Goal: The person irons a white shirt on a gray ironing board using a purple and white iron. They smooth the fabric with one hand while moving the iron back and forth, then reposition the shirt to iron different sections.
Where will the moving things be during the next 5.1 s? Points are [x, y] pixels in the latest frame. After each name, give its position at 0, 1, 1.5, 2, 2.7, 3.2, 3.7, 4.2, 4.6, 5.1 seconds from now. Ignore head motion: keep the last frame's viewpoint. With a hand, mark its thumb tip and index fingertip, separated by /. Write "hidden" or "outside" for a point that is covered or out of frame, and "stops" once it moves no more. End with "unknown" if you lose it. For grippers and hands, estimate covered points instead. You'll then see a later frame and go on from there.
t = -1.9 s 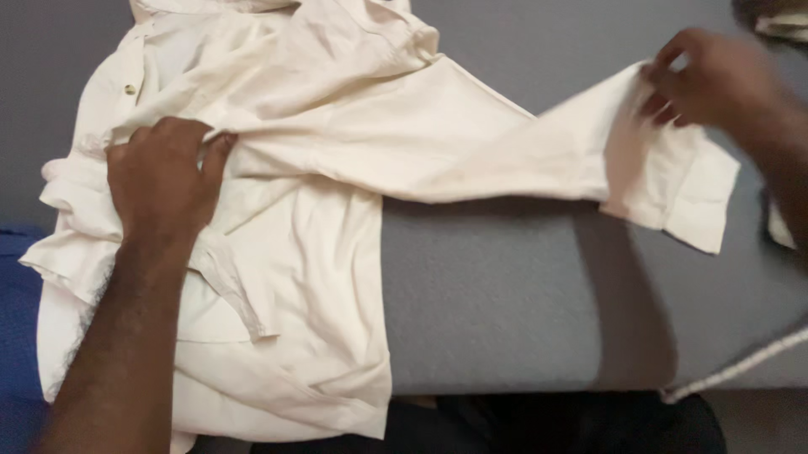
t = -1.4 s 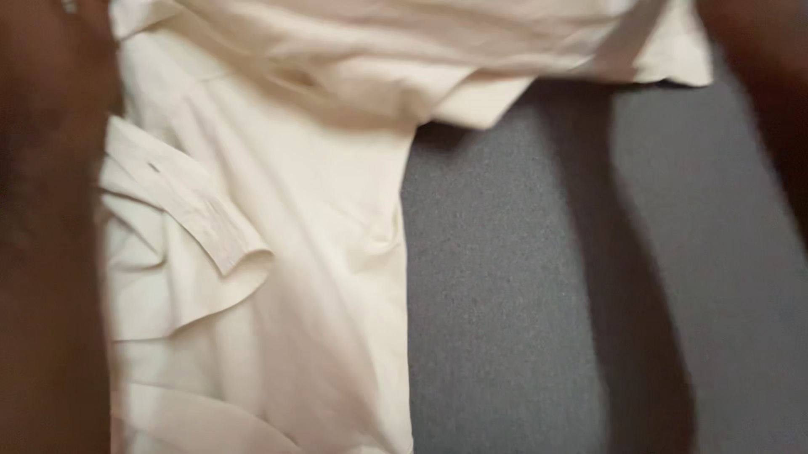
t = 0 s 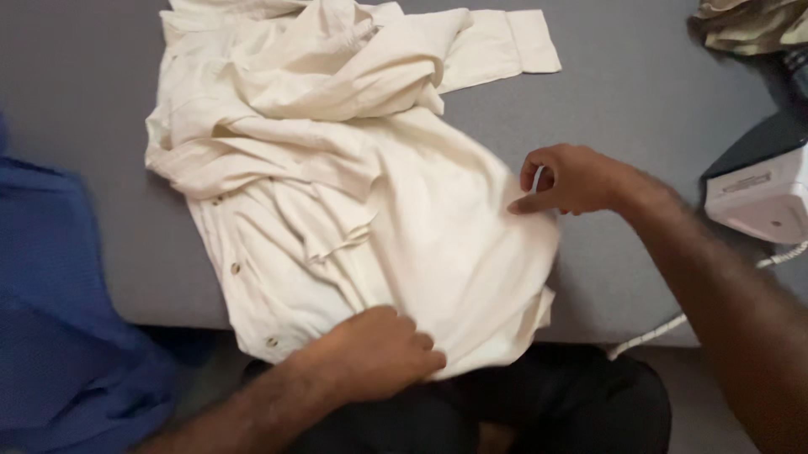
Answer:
white shirt: [353, 189] [391, 198] [378, 195] [370, 199] [398, 203] [405, 210] [414, 197] [427, 195] [448, 191] [443, 192]
left hand: [427, 391]/[422, 371] [422, 116]/[396, 27] [297, 21]/[265, 18] [340, 74]/[302, 21] [366, 369]/[362, 341] [436, 96]/[434, 75] [440, 36]/outside [454, 72]/[426, 35] [448, 188]/[419, 126] [512, 302]/[505, 222]
right hand: [512, 211]/[529, 193] [409, 82]/[434, 2] [537, 178]/[534, 198] [566, 271]/[569, 227] [570, 242]/[572, 223] [495, 107]/[504, 104] [511, 54]/[519, 55] [496, 156]/[506, 97] [554, 318]/[536, 239] [598, 313]/[585, 247]

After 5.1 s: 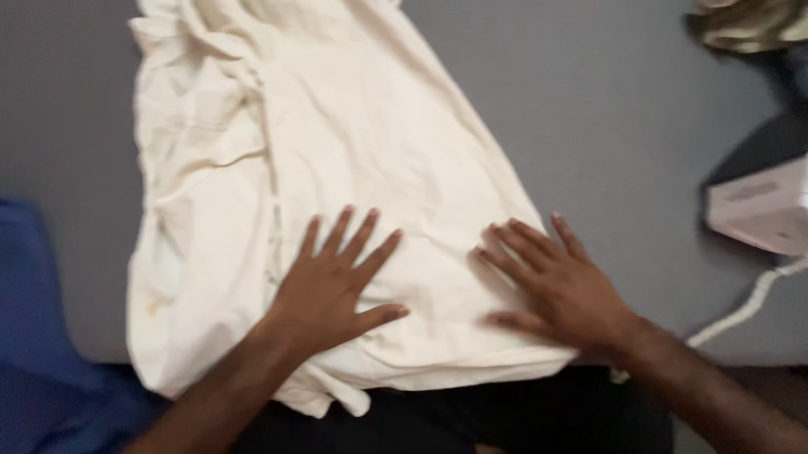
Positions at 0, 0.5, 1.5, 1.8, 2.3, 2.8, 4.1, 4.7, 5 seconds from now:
white shirt: [328, 202] [311, 205] [311, 190] [307, 194] [305, 211] [322, 211] [298, 223] [292, 220] [287, 217]
purple and white iron: [761, 192] [761, 192] [519, 194] [560, 172] [498, 241] [480, 254] [472, 254] [472, 247] [451, 209]
left hand: [404, 314]/[395, 230] [488, 422]/[517, 348] [593, 322]/[590, 318] [610, 336]/[603, 341] [432, 374]/[430, 299] [348, 214]/[316, 169] [354, 209]/[347, 166] [366, 194]/[338, 137] [382, 213]/[352, 149]
right hand: [493, 317]/[480, 250] outside [504, 157]/[515, 113] [536, 145]/[550, 92] [472, 225]/[477, 176] [445, 242]/[446, 195] [435, 239]/[435, 197] [437, 220]/[450, 178] [419, 176]/[433, 136]

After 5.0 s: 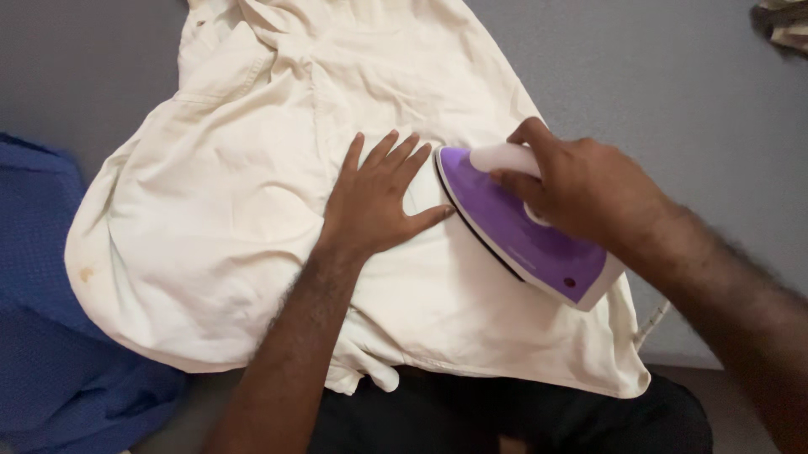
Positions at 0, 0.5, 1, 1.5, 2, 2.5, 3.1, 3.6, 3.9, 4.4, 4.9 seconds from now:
white shirt: [353, 208] [346, 209] [357, 216] [350, 210] [351, 213] [356, 206] [449, 206] [408, 213] [356, 216] [338, 219] [329, 226]
purple and white iron: [530, 221] [527, 220] [581, 299] [538, 199] [559, 239] [613, 333] [601, 327] [608, 339] [605, 308] [526, 227] [518, 186]
left hand: [450, 215]/[424, 147] [445, 226]/[415, 135] [431, 218]/[398, 150] [429, 213]/[410, 156] [429, 209]/[405, 152] [445, 189]/[420, 152] [624, 271]/[618, 255] [628, 204]/[622, 196] [464, 238]/[431, 153] [452, 262]/[405, 159] [455, 265]/[413, 163]
right hand: [501, 183]/[517, 143] [498, 188]/[513, 144] [559, 271]/[581, 229] [516, 156]/[540, 124] [539, 204]/[558, 167] [600, 311]/[615, 270] [595, 346]/[605, 301] [599, 331]/[605, 285] [576, 273]/[585, 225] [498, 185]/[504, 146] [489, 142]/[502, 105]

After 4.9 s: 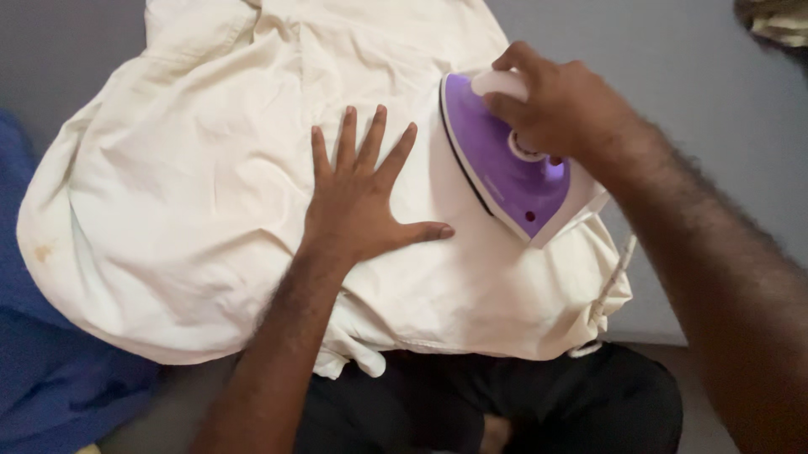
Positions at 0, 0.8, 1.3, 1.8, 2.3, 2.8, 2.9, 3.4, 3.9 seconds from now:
white shirt: [322, 183] [361, 152] [361, 152] [361, 152] [352, 152] [362, 155] [360, 156] [353, 150] [356, 156]
purple and white iron: [518, 154] [530, 190] [494, 181] [482, 169] [489, 176] [491, 114] [493, 113] [513, 176] [477, 136]
left hand: [452, 235]/[408, 126] [687, 355]/[655, 316] [480, 381]/[459, 333] [500, 232]/[464, 171] [406, 160]/[354, 74] [413, 149]/[366, 83] [409, 139]/[368, 86] [387, 127]/[357, 86] [395, 128]/[369, 74]
right hand: [490, 105]/[503, 67] [496, 122]/[502, 92] [462, 131]/[465, 95] [452, 120]/[458, 85] [457, 123]/[465, 91] [468, 64]/[484, 24] [468, 68]/[484, 26] [479, 136]/[481, 97] [449, 95]/[458, 60]

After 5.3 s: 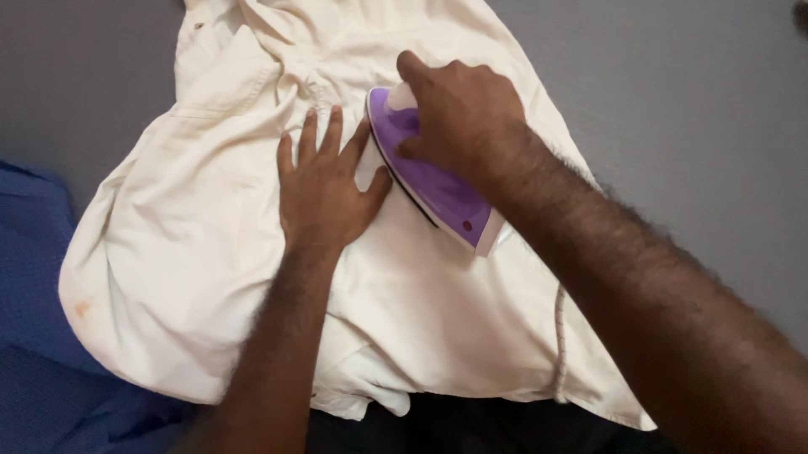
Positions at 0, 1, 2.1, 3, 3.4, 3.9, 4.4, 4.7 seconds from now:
white shirt: [347, 221] [347, 219] [329, 209] [321, 199] [309, 206] [303, 198] [311, 204] [308, 205]
purple and white iron: [436, 170] [572, 213] [629, 304] [504, 92] [570, 214] [681, 359] [480, 282] [437, 256]
left hand: [386, 172]/[365, 117] [378, 168]/[355, 116] [374, 167]/[348, 119] [360, 158]/[338, 107] [345, 159]/[332, 116] [349, 168]/[334, 128] [344, 170]/[343, 143] [340, 174]/[340, 146]
right hand: [404, 150]/[417, 83] [539, 210]/[535, 136] [583, 271]/[568, 218] [462, 55]/[479, 20] [530, 188]/[518, 143] [631, 322]/[609, 267] [440, 235]/[438, 187] [401, 197]/[411, 158]

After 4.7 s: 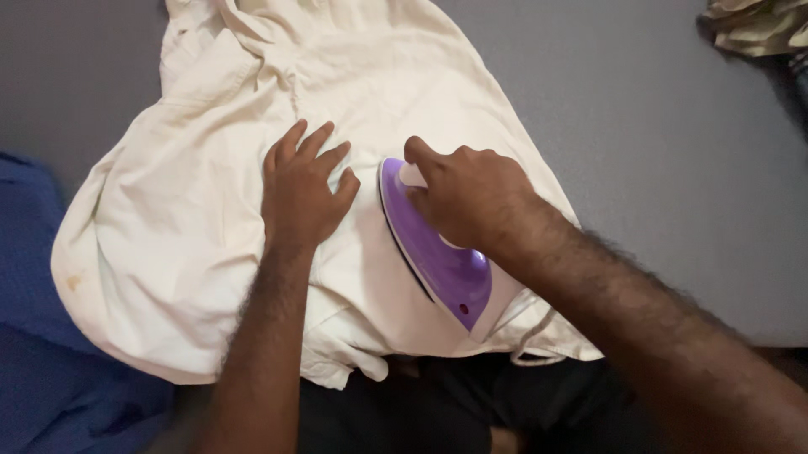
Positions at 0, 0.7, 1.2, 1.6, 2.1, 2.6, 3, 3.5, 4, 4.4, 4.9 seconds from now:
white shirt: [322, 202] [323, 195] [321, 196] [319, 196] [317, 194] [317, 197] [307, 192] [334, 187] [334, 187] [334, 187] [331, 206]
purple and white iron: [444, 246] [435, 169] [463, 119] [485, 166] [546, 271] [517, 232] [475, 167] [480, 131] [476, 166] [473, 164] [464, 149]
left hand: [347, 173]/[346, 147] [349, 174]/[345, 143] [348, 177]/[346, 147] [344, 172]/[341, 143] [338, 170]/[335, 138] [338, 172]/[334, 138] [336, 161]/[330, 117] [474, 202]/[449, 192] [601, 400]/[573, 376] [459, 378]/[446, 335] [417, 153]/[369, 88]
right hand: [412, 193]/[418, 157] [409, 121]/[416, 86] [434, 68]/[449, 30] [453, 129]/[457, 92] [509, 236]/[510, 192] [483, 195]/[486, 152] [445, 122]/[455, 81] [452, 79]/[463, 71] [453, 109]/[468, 71] [446, 113]/[462, 72] [441, 95]/[445, 59]

